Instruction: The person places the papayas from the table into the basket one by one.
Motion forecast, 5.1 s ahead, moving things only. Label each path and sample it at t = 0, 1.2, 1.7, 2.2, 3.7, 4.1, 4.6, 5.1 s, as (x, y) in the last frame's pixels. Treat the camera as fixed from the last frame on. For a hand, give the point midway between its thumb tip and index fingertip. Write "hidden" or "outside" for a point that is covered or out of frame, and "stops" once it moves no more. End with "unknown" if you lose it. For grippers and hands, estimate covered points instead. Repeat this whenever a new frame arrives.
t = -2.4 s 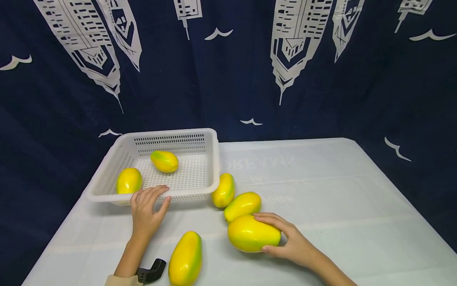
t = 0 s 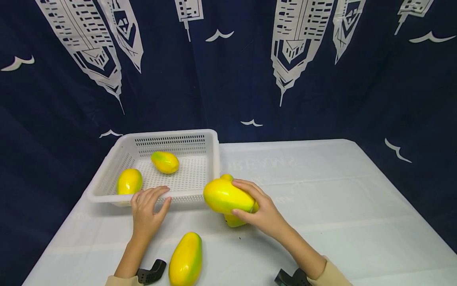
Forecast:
yellow-green papaya: (229, 198) (213, 184) (211, 183) (207, 181) (197, 178) (198, 182) stops
right hand: (237, 197) (221, 184) (222, 182) (220, 179) (204, 177) (204, 180) (205, 181) (204, 188)

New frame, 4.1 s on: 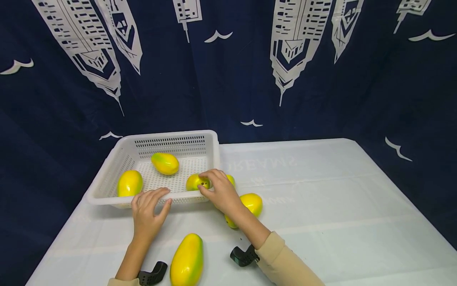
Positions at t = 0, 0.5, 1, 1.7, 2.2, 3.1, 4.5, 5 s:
yellow-green papaya: (186, 261) (186, 261) (186, 261) (186, 261) (186, 261) (187, 262) (186, 267) (190, 270)
right hand: (204, 181) (205, 182) (204, 190) (195, 214) (190, 228) (185, 244) (192, 259) (199, 266)

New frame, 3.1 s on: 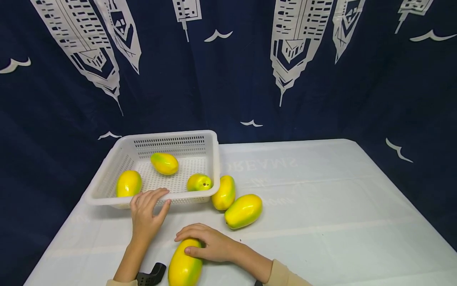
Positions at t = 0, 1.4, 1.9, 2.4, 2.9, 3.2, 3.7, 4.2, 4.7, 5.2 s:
yellow-green papaya: (186, 264) (185, 268) (189, 271) (191, 273) (196, 272) (193, 265) (190, 246) (195, 217) (206, 193) (224, 172)
right hand: (185, 245) (191, 260) (198, 267) (197, 271) (202, 271) (202, 259) (201, 234) (210, 207) (222, 187) (236, 172)

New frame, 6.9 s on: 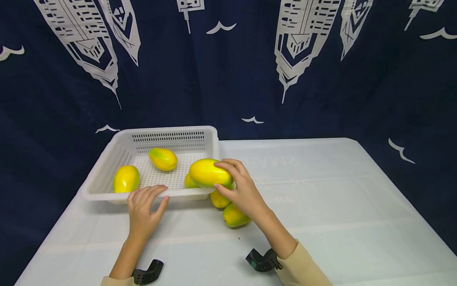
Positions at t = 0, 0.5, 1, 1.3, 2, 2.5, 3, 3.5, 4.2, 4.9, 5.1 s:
yellow-green papaya: (211, 173) (202, 174) (196, 175) (193, 177) (180, 184) stops
right hand: (219, 175) (211, 176) (203, 176) (199, 177) (199, 180) (201, 181) (204, 183) (205, 185) (210, 190) (222, 189) (227, 188)

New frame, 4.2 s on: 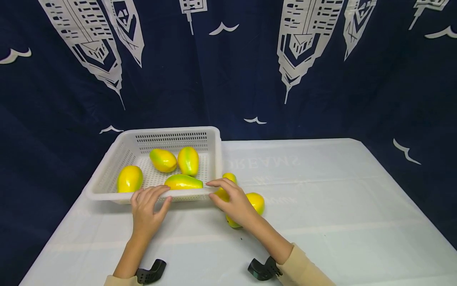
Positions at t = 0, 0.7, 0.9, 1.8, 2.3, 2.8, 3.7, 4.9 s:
right hand: (212, 190) (224, 189) (230, 189) (246, 196) (248, 198) (249, 200) (250, 204) (254, 207)

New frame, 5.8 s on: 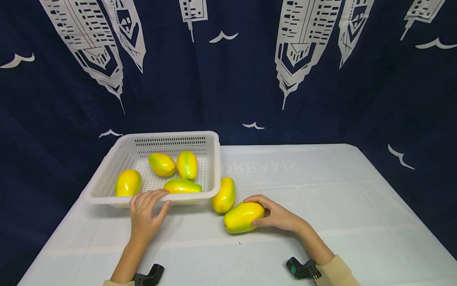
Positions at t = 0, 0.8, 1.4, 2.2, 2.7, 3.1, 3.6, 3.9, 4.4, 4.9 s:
yellow-green papaya: (244, 217) (244, 218) (243, 218) (237, 218) (237, 210) (235, 208) (232, 205) (230, 202) (226, 198) (223, 195)
right hand: (253, 212) (254, 211) (254, 211) (249, 210) (248, 204) (246, 201) (242, 198) (241, 195) (237, 191) (233, 188)

